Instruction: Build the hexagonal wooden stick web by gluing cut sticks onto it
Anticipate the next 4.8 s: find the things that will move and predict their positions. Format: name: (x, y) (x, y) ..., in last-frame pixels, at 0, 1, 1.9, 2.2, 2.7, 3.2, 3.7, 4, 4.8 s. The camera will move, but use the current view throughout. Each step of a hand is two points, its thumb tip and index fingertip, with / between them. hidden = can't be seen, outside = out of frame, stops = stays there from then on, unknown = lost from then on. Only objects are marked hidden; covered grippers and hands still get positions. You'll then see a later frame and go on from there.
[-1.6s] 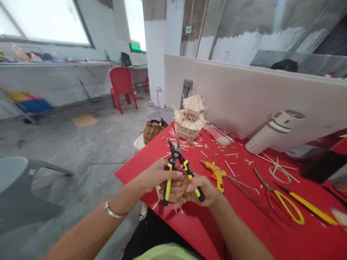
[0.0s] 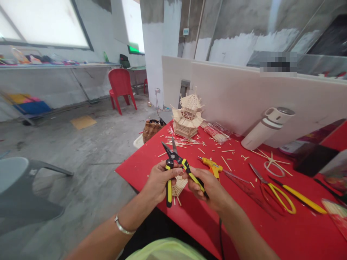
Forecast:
black and yellow cutting pliers: (174, 157) (179, 160) (177, 154) (184, 148) (210, 146) stops
short wooden stick: (162, 155) (162, 155) (162, 155) (162, 155) (162, 155) (167, 152) (167, 153) (160, 155) (157, 170)
left hand: (184, 171)/(178, 168) (178, 160)/(180, 167) (177, 158)/(178, 156) (184, 159)/(184, 154) (162, 149)/(162, 151) (166, 149)/(167, 151) (165, 152)/(164, 154) (157, 155)/(158, 159) (159, 168)/(160, 170)
right hand: (190, 166)/(184, 177) (186, 168)/(182, 179) (175, 181)/(190, 152) (192, 167)/(194, 141) (220, 154)/(213, 142) (194, 160)/(189, 156) (184, 177)/(179, 175) (188, 183)/(184, 179) (191, 185)/(187, 180)

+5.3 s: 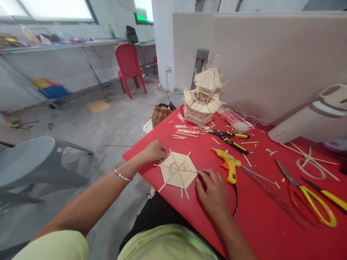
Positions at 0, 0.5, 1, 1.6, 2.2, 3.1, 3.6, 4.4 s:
scissors with red and yellow handles: (294, 184) (294, 184) (294, 184) (297, 180) (300, 180) (174, 168) (150, 170) (237, 148)
short wooden stick: (163, 160) (162, 157) (188, 164) (288, 193) (283, 194) (144, 164) (161, 157) (180, 149)
left hand: (165, 156)/(166, 159) (163, 154)/(162, 158) (195, 165)/(190, 160) (317, 205)/(302, 195) (313, 204)/(294, 187) (152, 170)/(156, 168) (123, 172)/(130, 172) (186, 152)/(180, 152)
right hand: (200, 179)/(196, 172) (199, 178)/(197, 171) (212, 173)/(207, 169) (314, 192)/(309, 186) (309, 194)/(314, 180) (175, 183)/(173, 160) (154, 180)/(148, 162) (234, 158)/(238, 146)

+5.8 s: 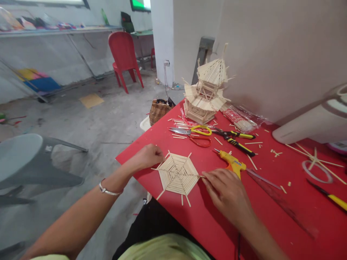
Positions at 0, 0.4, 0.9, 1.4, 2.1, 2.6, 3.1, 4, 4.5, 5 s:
yellow hot glue gun: (233, 162) (233, 162) (233, 162) (233, 162) (233, 162) (235, 161) (213, 154) (187, 146) (187, 146) (183, 150)
short wooden stick: (163, 160) (163, 162) (164, 161) (164, 161) (170, 153) (188, 159) (165, 157) stops
left hand: (165, 159)/(159, 163) (167, 161)/(160, 164) (169, 161)/(161, 163) (169, 161)/(160, 164) (175, 155)/(166, 159) (192, 167)/(185, 164) (163, 163)/(161, 165) (156, 162)/(159, 165) stops
right hand: (206, 181)/(201, 176) (195, 181)/(187, 174) (193, 181)/(188, 173) (193, 181)/(188, 174) (224, 167)/(223, 162) (232, 171)/(235, 174) (211, 170)/(216, 164) (193, 154)/(198, 151) (194, 154)/(198, 151) (191, 158)/(195, 155)

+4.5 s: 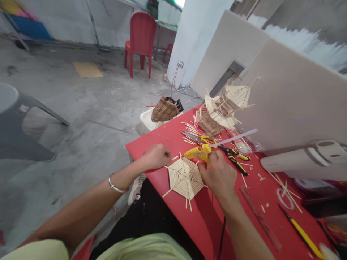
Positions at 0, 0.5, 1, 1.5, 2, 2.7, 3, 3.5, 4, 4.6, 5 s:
yellow hot glue gun: (200, 152) (196, 155) (190, 159) (188, 160) (192, 159) (228, 170) stops
left hand: (167, 160)/(167, 163) (167, 160)/(168, 163) (168, 160)/(169, 163) (167, 160)/(169, 164) (169, 160)/(167, 163) (175, 159)/(172, 161) (177, 159)/(173, 161) (179, 160)/(174, 160) (180, 159)/(176, 161) (180, 158)/(174, 160) (182, 157)/(179, 159)
right hand: (206, 161)/(210, 159) (204, 164)/(206, 162) (197, 168)/(199, 166) (196, 169)/(197, 167) (196, 169)/(201, 167) (234, 175)/(235, 175) (206, 176)/(204, 170) (204, 177)/(200, 174) stops

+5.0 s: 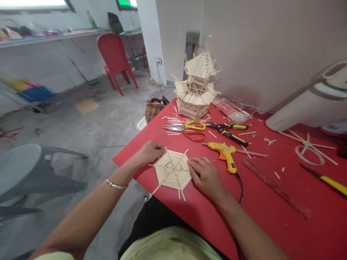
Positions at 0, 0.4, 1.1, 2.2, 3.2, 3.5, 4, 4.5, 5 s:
left hand: (165, 153)/(163, 156) (165, 153)/(163, 156) (155, 158)/(162, 158) (151, 166)/(160, 163) (148, 168)/(161, 161) stops
right hand: (191, 166)/(186, 163) (191, 166)/(186, 163) (191, 167)/(186, 163) (189, 168)/(185, 163) (186, 174)/(179, 165) (185, 174)/(179, 166) (186, 174)/(179, 164) (172, 185)/(166, 168) (169, 185)/(163, 167)

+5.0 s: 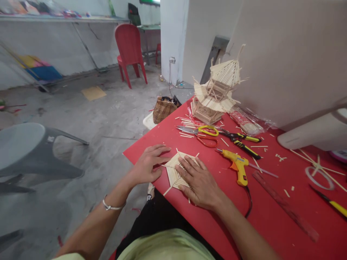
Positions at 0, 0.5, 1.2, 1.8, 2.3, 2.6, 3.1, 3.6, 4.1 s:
left hand: (158, 167)/(172, 161) (158, 167)/(172, 162) (184, 199)/(187, 200) (190, 203)/(188, 203) (190, 142)/(191, 144) (185, 134)/(185, 137) (164, 157)/(170, 157) (167, 160)/(172, 159) (166, 159)/(173, 158)
right hand: (180, 186)/(175, 167) (180, 186)/(175, 167) (203, 167)/(197, 155) (201, 169)/(194, 159) (196, 173)/(190, 163) (186, 186)/(179, 172) (184, 187)/(177, 172) stops

